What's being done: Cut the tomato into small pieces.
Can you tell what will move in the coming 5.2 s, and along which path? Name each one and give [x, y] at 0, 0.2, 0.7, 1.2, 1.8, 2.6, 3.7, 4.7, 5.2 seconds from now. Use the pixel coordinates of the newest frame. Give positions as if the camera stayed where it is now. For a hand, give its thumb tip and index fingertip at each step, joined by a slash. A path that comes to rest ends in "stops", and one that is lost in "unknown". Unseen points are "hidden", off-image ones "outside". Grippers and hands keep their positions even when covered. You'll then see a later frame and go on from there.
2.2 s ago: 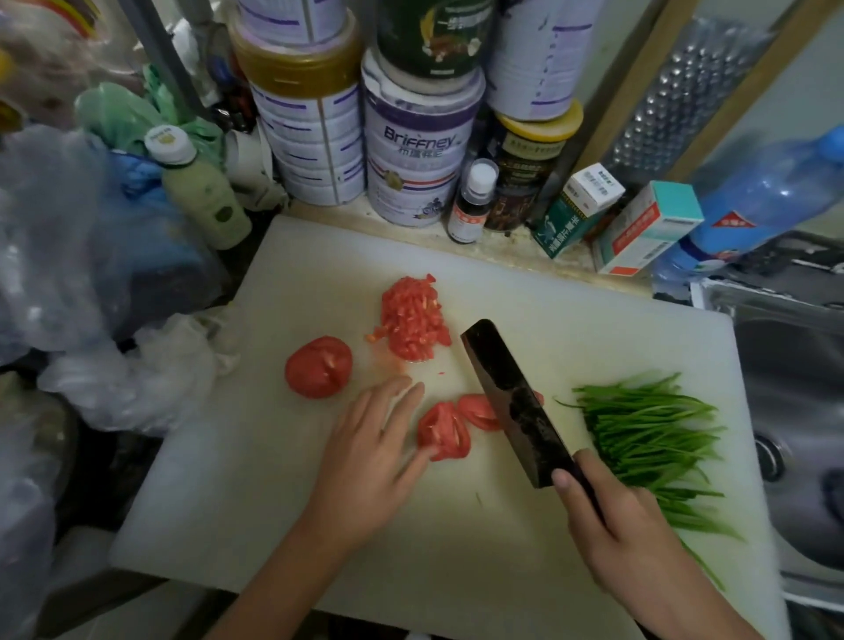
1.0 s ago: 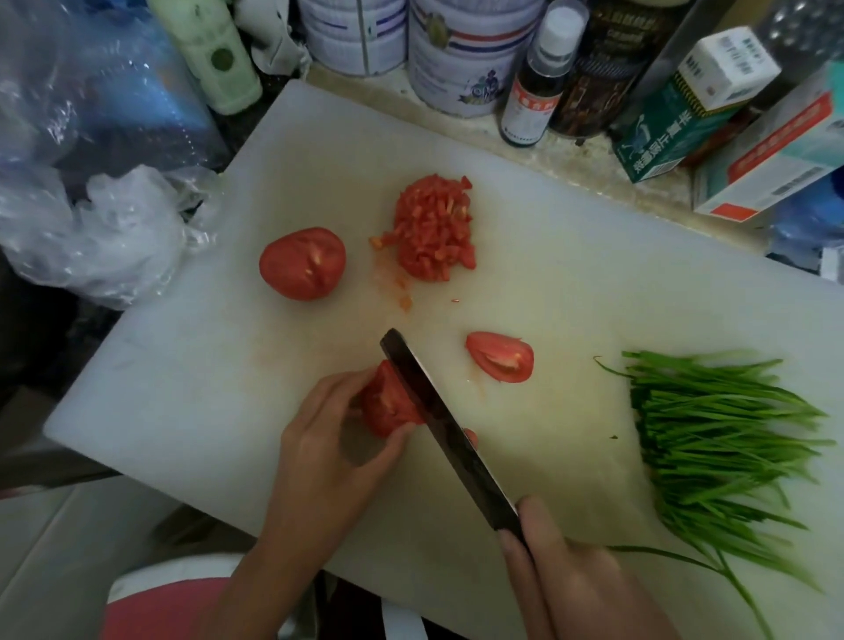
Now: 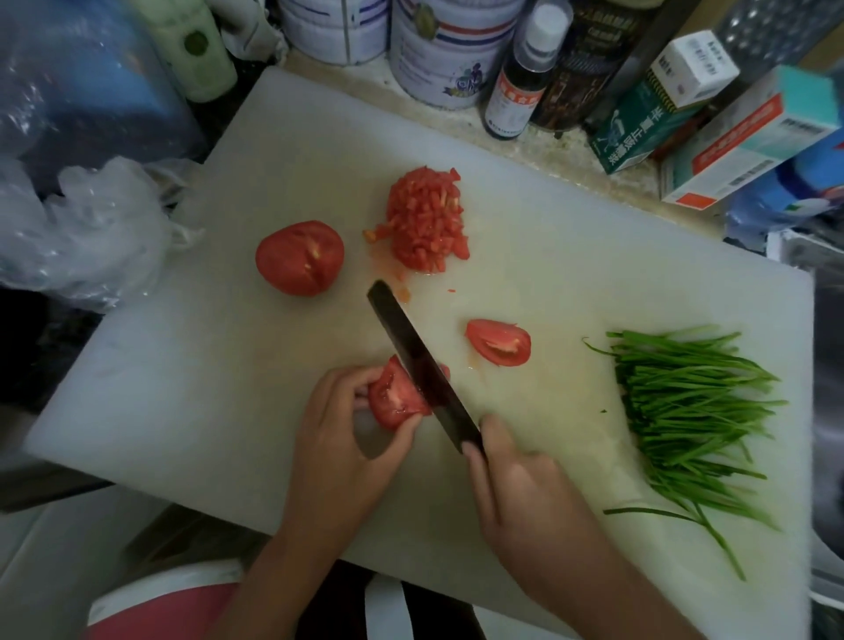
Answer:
black kitchen cleaver: [427, 373] [444, 367] [454, 398] [420, 372] [429, 417] [438, 376] [412, 403] [422, 417] [417, 392]
left hand: [419, 420]/[391, 375] [419, 420]/[389, 375] [409, 421]/[383, 366] [404, 417]/[382, 371] [399, 411]/[384, 371] [399, 417]/[386, 368] [381, 397]/[379, 380] [374, 395]/[380, 385] [380, 395]/[377, 389]
right hand: [460, 440]/[474, 445] [489, 458]/[490, 448] [508, 509]/[499, 486] [442, 454]/[450, 444] [438, 491]/[463, 502] [471, 452]/[480, 452] [406, 520]/[456, 497] [432, 502]/[441, 481] [426, 471]/[435, 462]

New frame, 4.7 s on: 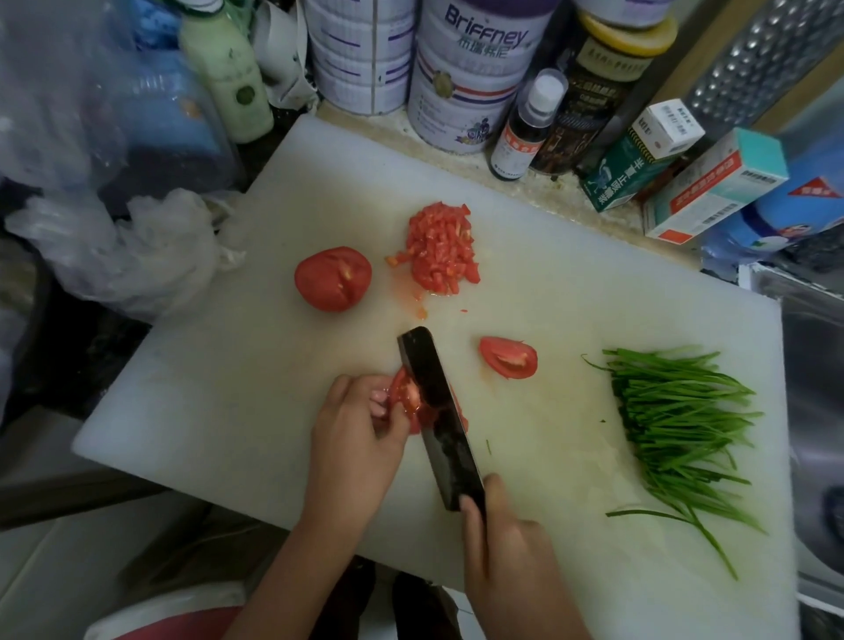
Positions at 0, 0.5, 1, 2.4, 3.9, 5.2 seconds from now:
black kitchen cleaver: [443, 422] [439, 400] [445, 419] [419, 388] [441, 392] [493, 392]
left hand: [397, 404]/[404, 394] [402, 404]/[402, 397] [385, 408]/[392, 398] [390, 406]/[388, 404] [416, 403]/[404, 386] [397, 403]/[391, 378]
right hand: [456, 498]/[460, 482] [448, 470]/[455, 464] [447, 527]/[457, 505] [422, 455]/[428, 451] [457, 465]/[470, 475] [520, 471]/[524, 468]

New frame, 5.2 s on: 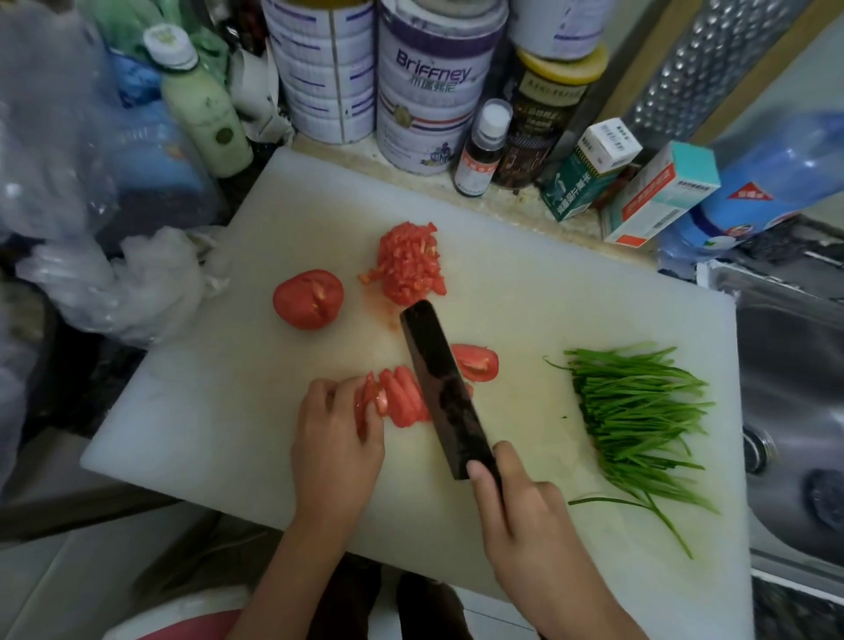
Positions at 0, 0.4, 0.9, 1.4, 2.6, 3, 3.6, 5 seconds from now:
black kitchen cleaver: [448, 395] [468, 412] [489, 398] [471, 396] [460, 410] [434, 409] [430, 404] [430, 413]
left hand: [371, 409]/[365, 386] [415, 409]/[372, 374] [418, 406]/[386, 373] [402, 406]/[393, 374] [392, 392]/[390, 380] [399, 415]/[396, 382] [385, 419]/[381, 386] [386, 419]/[368, 379]
right hand: [470, 463]/[478, 460] [496, 476]/[498, 461] [539, 456]/[533, 461] [525, 443]/[508, 447] [470, 485]/[491, 494] [452, 482]/[462, 477] [452, 473]/[462, 470] [454, 487]/[462, 488]

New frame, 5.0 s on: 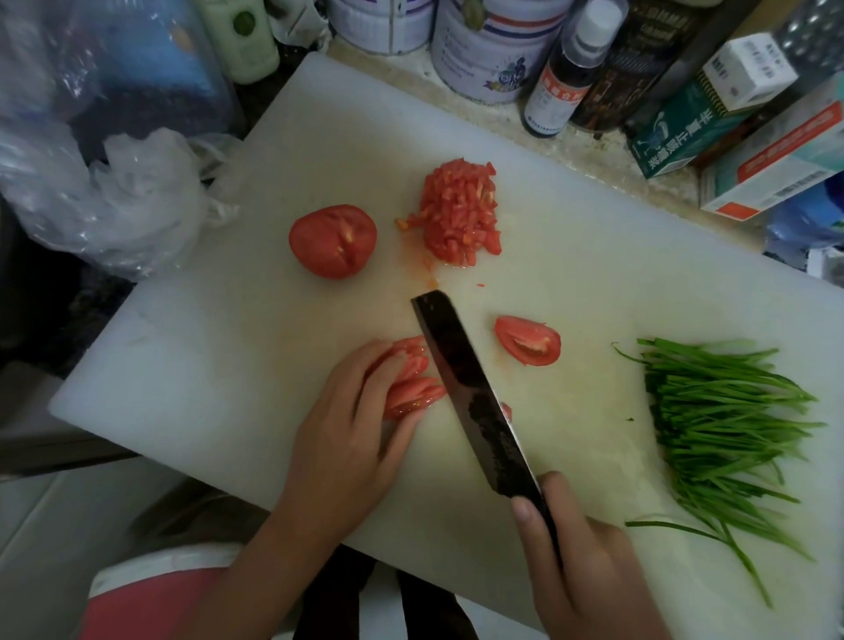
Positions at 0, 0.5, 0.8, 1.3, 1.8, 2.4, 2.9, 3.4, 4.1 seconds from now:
black kitchen cleaver: [476, 400] [469, 390] [451, 400] [450, 396] [453, 389] [440, 392] [450, 395] [441, 367] [477, 426]
red tomato chunk: [413, 380] [415, 379] [411, 383] [406, 372] [404, 376] [409, 374] [406, 372] [404, 372] [397, 371]
left hand: [415, 399]/[398, 348] [414, 400]/[399, 355] [414, 395]/[398, 357] [414, 389]/[408, 366] [413, 383]/[408, 371] [414, 382]/[414, 367] [408, 377]/[407, 375] [405, 381]/[403, 383] [404, 382]/[396, 379]
right hand: [504, 502]/[508, 499] [490, 489]/[500, 488] [492, 487]/[494, 501] [485, 468]/[493, 489] [490, 462]/[501, 479] [474, 452]/[484, 469] [480, 469]/[498, 479] [469, 439]/[479, 442] [527, 527]/[508, 445]

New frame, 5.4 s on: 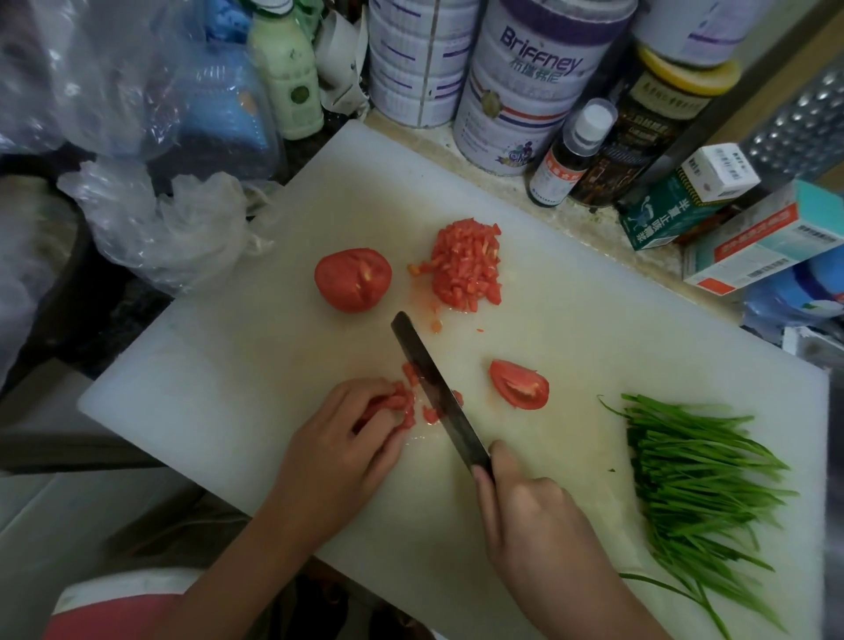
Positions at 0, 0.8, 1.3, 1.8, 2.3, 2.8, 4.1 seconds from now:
black kitchen cleaver: [444, 396] [478, 412] [495, 399] [450, 419] [427, 418] [429, 421] [409, 398]
left hand: [399, 424]/[392, 411] [405, 436]/[390, 382] [433, 379]/[436, 377] [400, 434]/[387, 390] [390, 425]/[386, 401] [388, 440]/[385, 396] [383, 428]/[382, 402]
right hand: [468, 461]/[476, 450] [511, 479]/[522, 489] [531, 476]/[534, 480] [486, 504]/[489, 505] [454, 485]/[462, 499] [461, 479]/[461, 499] [423, 474]/[435, 449]

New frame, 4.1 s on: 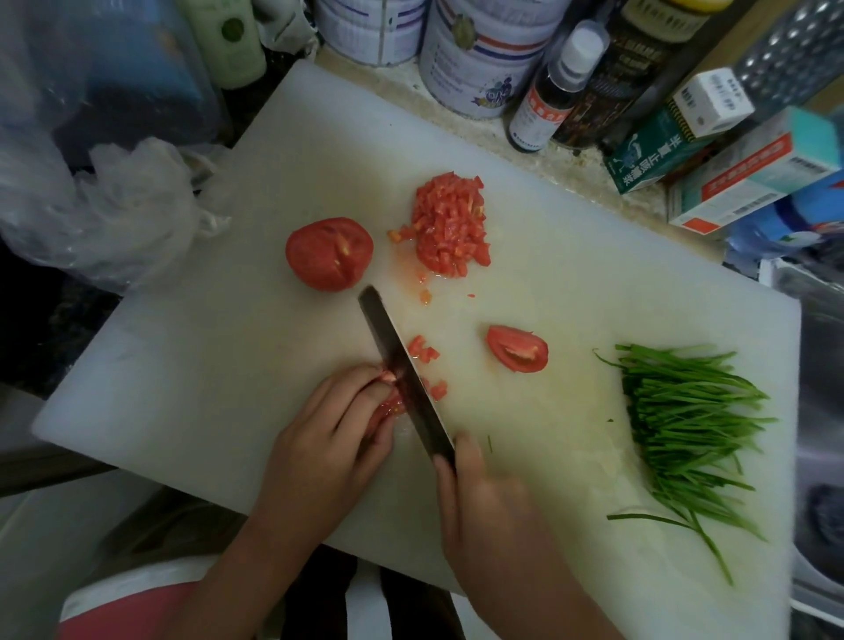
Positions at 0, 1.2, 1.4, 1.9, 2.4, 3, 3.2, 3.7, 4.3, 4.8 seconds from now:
black kitchen cleaver: [409, 380] [430, 419] [423, 417] [392, 381] [407, 393] [418, 421] [413, 422] [383, 392] [402, 383] [406, 430]
red tomato chunk: [389, 401] [365, 409] [372, 408] [376, 409] [372, 410] [361, 415] [358, 417] [362, 415] [357, 418] [339, 427]
left hand: [383, 411]/[378, 384] [382, 425]/[367, 374] [372, 425]/[364, 381] [376, 412]/[367, 385] [373, 411]/[367, 382] [376, 419]/[361, 370] [369, 422]/[354, 378] [361, 415]/[357, 388] [361, 415]/[359, 387] [360, 444]/[344, 384]
right hand: [436, 461]/[439, 427] [477, 530]/[479, 492] [463, 485]/[472, 503] [424, 482]/[441, 483] [429, 467]/[436, 449] [456, 536]/[444, 512] [436, 519]/[453, 499] [414, 482]/[432, 490] [438, 450]/[442, 430] [441, 523]/[442, 515]

